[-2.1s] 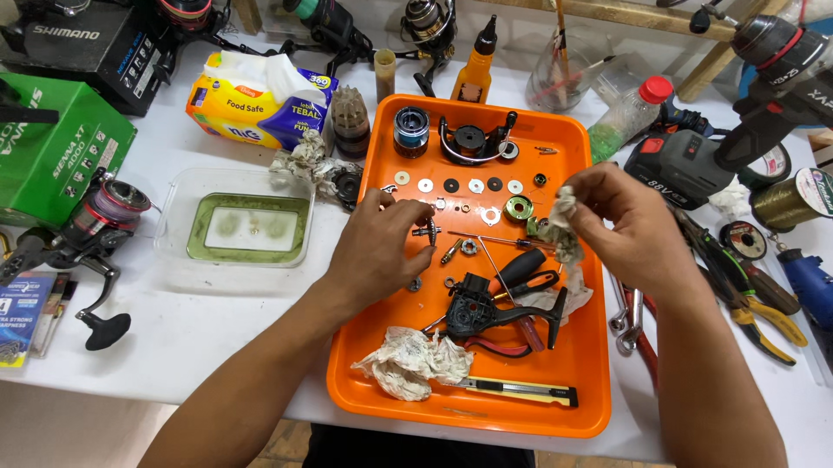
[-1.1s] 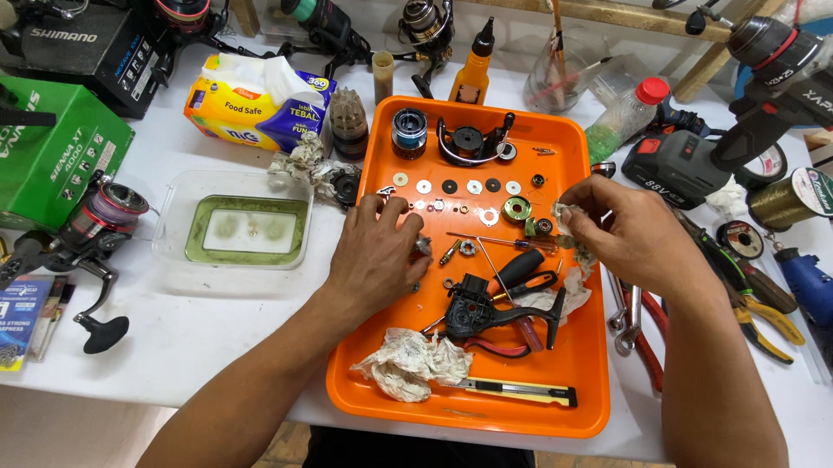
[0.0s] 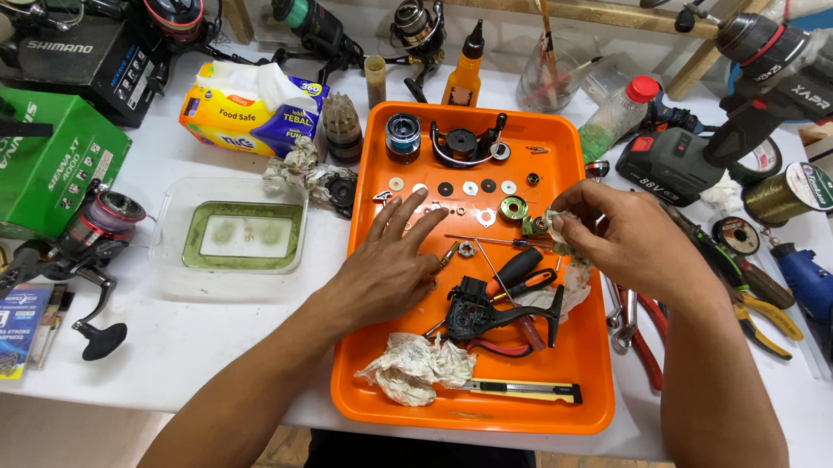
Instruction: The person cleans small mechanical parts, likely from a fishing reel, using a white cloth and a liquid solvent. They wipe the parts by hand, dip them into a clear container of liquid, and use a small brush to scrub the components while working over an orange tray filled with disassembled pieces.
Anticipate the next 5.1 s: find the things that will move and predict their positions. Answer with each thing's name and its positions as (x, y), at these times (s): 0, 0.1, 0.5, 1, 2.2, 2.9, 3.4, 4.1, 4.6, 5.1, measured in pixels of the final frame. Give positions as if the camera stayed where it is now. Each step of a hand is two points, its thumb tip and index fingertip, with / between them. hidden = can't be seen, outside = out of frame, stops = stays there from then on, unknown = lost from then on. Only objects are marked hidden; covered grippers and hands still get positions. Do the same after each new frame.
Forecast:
stained crumpled tissue: (562, 237) (561, 237) (560, 237) (609, 238) (468, 237) (450, 267) (448, 265) (466, 275) (468, 266) (467, 264)
left hand: (432, 279)/(425, 279) (436, 276)/(426, 280) (433, 281)/(429, 278) (437, 262)/(431, 254) (449, 268)/(442, 257) (451, 265)/(454, 257) (444, 274)/(449, 230) (455, 271)/(467, 259) stops
right hand: (557, 221)/(558, 220) (555, 222)/(555, 222) (555, 225)/(556, 226) (609, 198)/(611, 199) (488, 246)/(496, 237) (459, 276)/(456, 254) (473, 260)/(464, 249) (470, 269)/(452, 271) stops

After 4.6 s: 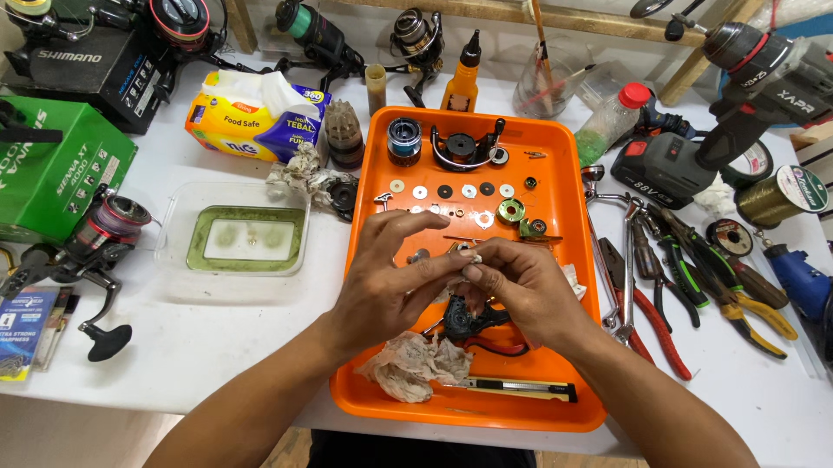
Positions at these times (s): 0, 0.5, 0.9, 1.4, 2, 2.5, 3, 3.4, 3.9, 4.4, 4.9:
stained crumpled tissue: (466, 265) (465, 264) (458, 263) (419, 214) (274, 176) (284, 174) (404, 158) (461, 204) (292, 176) hidden hidden
small metal bearing: hidden hidden hidden (322, 190) (279, 280) (296, 326) (346, 354) (369, 360) (395, 366) (364, 362) (355, 361)
wad of dirty tissues: (302, 175) (302, 175) (302, 175) (302, 175) (302, 175) (302, 175) (302, 175) (302, 175) (302, 175) (264, 192) (266, 196)
left hand: (455, 270)/(469, 254) (455, 271)/(464, 258) (446, 265)/(453, 261) (322, 199)/(321, 191) (277, 286)/(279, 278) (292, 331)/(294, 328) (341, 356)/(343, 354) (402, 362)/(402, 357) (394, 368)/(391, 366) (360, 364)/(360, 359) (353, 365)/(351, 357)
right hand: (470, 268)/(457, 271) (465, 267)/(456, 270) (472, 264)/(463, 262) (446, 234)/(445, 220) (284, 153)/(266, 153) (308, 188)/(287, 185) (429, 209)/(407, 182) (487, 207)/(479, 187) (308, 158)/(294, 159) (294, 176)/(278, 155) (281, 188)/(272, 168)

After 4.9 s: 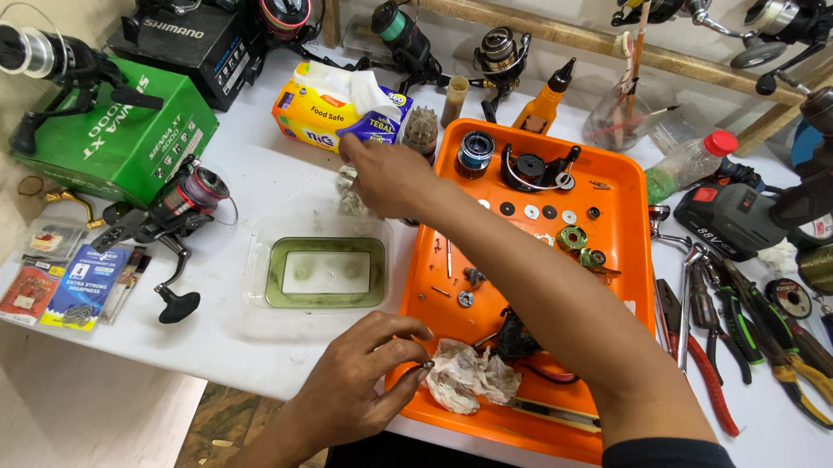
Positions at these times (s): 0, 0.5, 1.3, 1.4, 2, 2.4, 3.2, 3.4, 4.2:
white crumpled tissue: (470, 376) (470, 376) (470, 376) (470, 376) (470, 376) (470, 376) (485, 343) (527, 340) (545, 300)
small metal bearing: (428, 365) (434, 366) (413, 360) (404, 352) (408, 352) (411, 353) (453, 337) (480, 333) (530, 306)
wad of dirty tissues: (351, 190) (352, 188) (307, 128) (333, 147) (289, 167) (305, 169) stops
left hand: (426, 369)/(425, 361) (431, 368)/(430, 362) (409, 361)/(410, 356) (401, 354)/(402, 349) (404, 353)/(404, 350) (406, 354)/(407, 352) (453, 344)/(446, 340) (477, 339)/(469, 338) (525, 310)/(524, 300)
right hand: (357, 183)/(351, 163) (380, 180)/(377, 176) (333, 154)/(334, 128) (356, 161)/(361, 143) (319, 155)/(289, 134) (312, 177)/(285, 128) (500, 355)/(526, 344) (550, 324)/(518, 304) (546, 285)/(551, 258)

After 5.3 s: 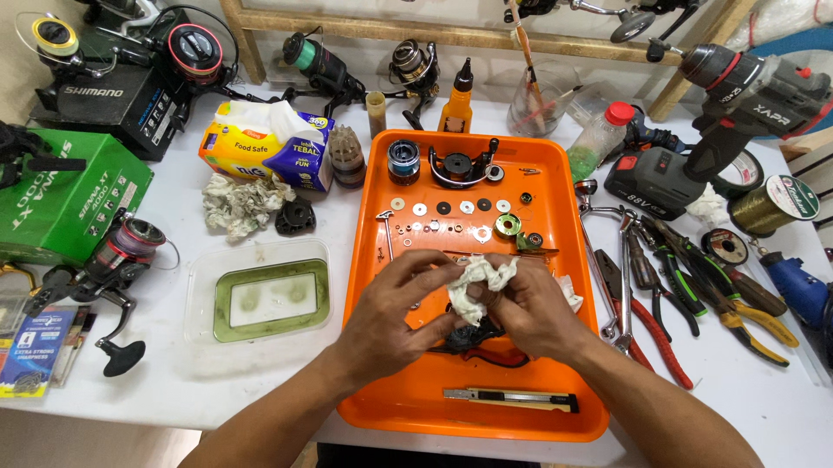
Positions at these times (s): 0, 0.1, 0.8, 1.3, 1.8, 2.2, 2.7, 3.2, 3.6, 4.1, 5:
white crumpled tissue: (478, 282) (478, 282) (474, 277) (469, 286) (467, 289) (467, 277) (466, 284) (469, 283) (469, 283) (450, 308) (429, 364)
small metal bearing: hidden hidden hidden hidden hidden hidden hidden hidden hidden (414, 286) (306, 278)
left hand: (463, 315)/(467, 267) (459, 306)/(465, 264) (449, 293)/(447, 286) (442, 292)/(439, 280) (442, 300)/(434, 288) (446, 333)/(439, 328) (446, 317)/(442, 323) (445, 311)/(437, 324) (441, 309)/(435, 326) (409, 293)/(401, 301) (291, 269)/(289, 263)
right hand: (466, 280)/(468, 290) (467, 284)/(470, 301) (476, 275)/(457, 266) (471, 284)/(456, 281) (476, 286)/(456, 273) (480, 282)/(457, 267) (479, 280)/(449, 276) (489, 282)/(455, 274) (491, 279)/(455, 271) (473, 310)/(451, 300) (455, 360)/(468, 355)

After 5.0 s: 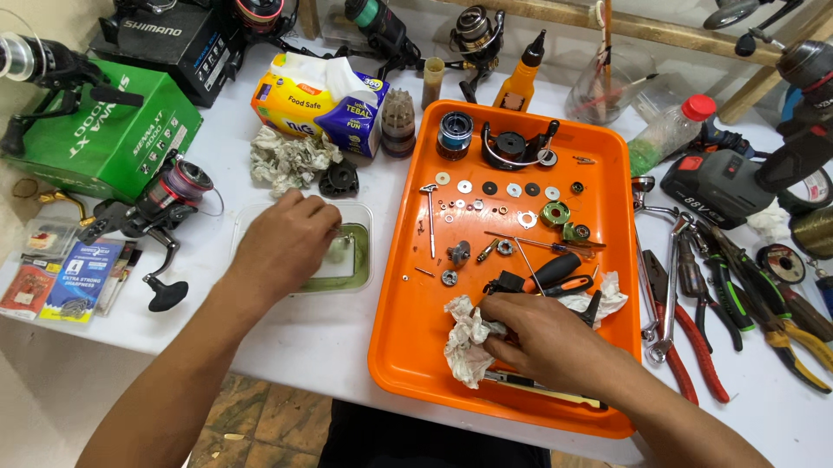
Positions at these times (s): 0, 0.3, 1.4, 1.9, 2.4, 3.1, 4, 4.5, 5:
white crumpled tissue: (469, 341) (468, 347) (478, 338) (486, 317) (614, 280) (615, 279) (605, 274) (670, 286) (667, 302)
small metal bearing: (346, 241) (346, 241) (384, 268) (448, 313) (475, 324) (473, 341) (479, 309) (482, 283) (486, 254)
clear plastic container: (307, 252) (307, 252) (348, 279) (417, 314) (452, 326) (449, 337) (457, 317) (456, 265) (462, 258)
black reel body: (506, 286) (506, 286) (506, 286) (506, 286) (506, 286) (506, 286) (506, 286) (506, 286) (525, 276)
black-handled screwdriver: (556, 270) (556, 270) (556, 270) (556, 270) (556, 270) (556, 270) (556, 270) (556, 270) (574, 266)
left hand: (332, 230)/(331, 223) (312, 219)/(315, 194) (359, 224)/(365, 208) (432, 250)/(434, 243) (462, 258)/(465, 258) (467, 282)/(464, 282) (466, 266)/(463, 270) (455, 209)/(454, 208) (461, 195)/(458, 195)
right hand: (489, 341)/(504, 338) (485, 348)/(488, 339) (500, 329)/(497, 321) (493, 360)/(493, 341) (621, 297)/(620, 287) (617, 294)/(595, 265) (610, 293)/(603, 265) (676, 299)/(680, 276) (524, 351)/(538, 335)

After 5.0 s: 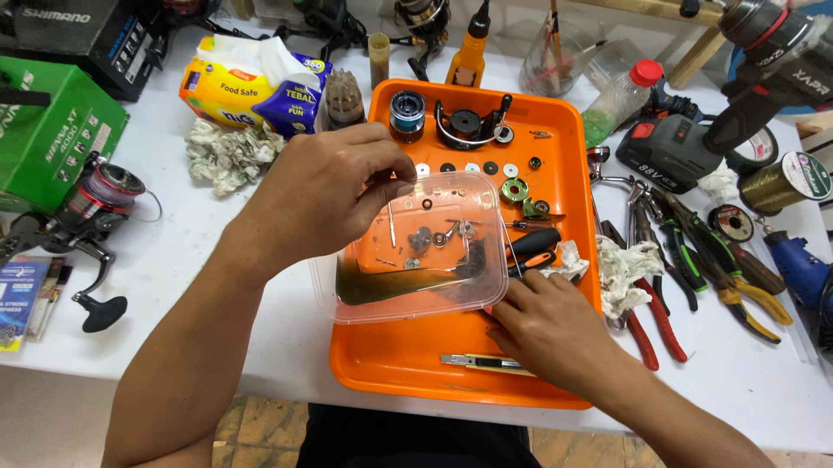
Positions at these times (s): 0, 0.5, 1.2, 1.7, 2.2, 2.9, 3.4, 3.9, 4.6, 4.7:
small metal bearing: (440, 239) (441, 261) (442, 285) (446, 304) (452, 326) (452, 324) (451, 327) (450, 330) (451, 333) (452, 325)
clear plastic container: (411, 247) (407, 268) (418, 292) (423, 311) (430, 326) (430, 327) (426, 331) (430, 334) (431, 331) (431, 324)
yellow utility knife: (492, 363) (492, 363) (499, 365) (591, 304) (622, 214) (618, 237) stops
black reel body: (479, 260) (476, 254) (483, 239) stops
left hand: (407, 180)/(405, 180) (412, 202)/(409, 206) (417, 231)/(425, 234) (432, 253)/(433, 253) (441, 276)/(445, 266) (436, 275)/(437, 259) (422, 278)/(417, 271) (424, 279)/(419, 281) (414, 221)/(408, 218) (415, 219)/(409, 216)
right hand: (491, 331)/(503, 314) (505, 290)/(514, 299) (515, 371)/(524, 364) (606, 324)/(599, 311) (633, 237)/(644, 235) (534, 280)/(524, 261) (455, 321)/(464, 317) (453, 315)/(462, 300) (468, 284)/(469, 276) (468, 279)/(468, 272)

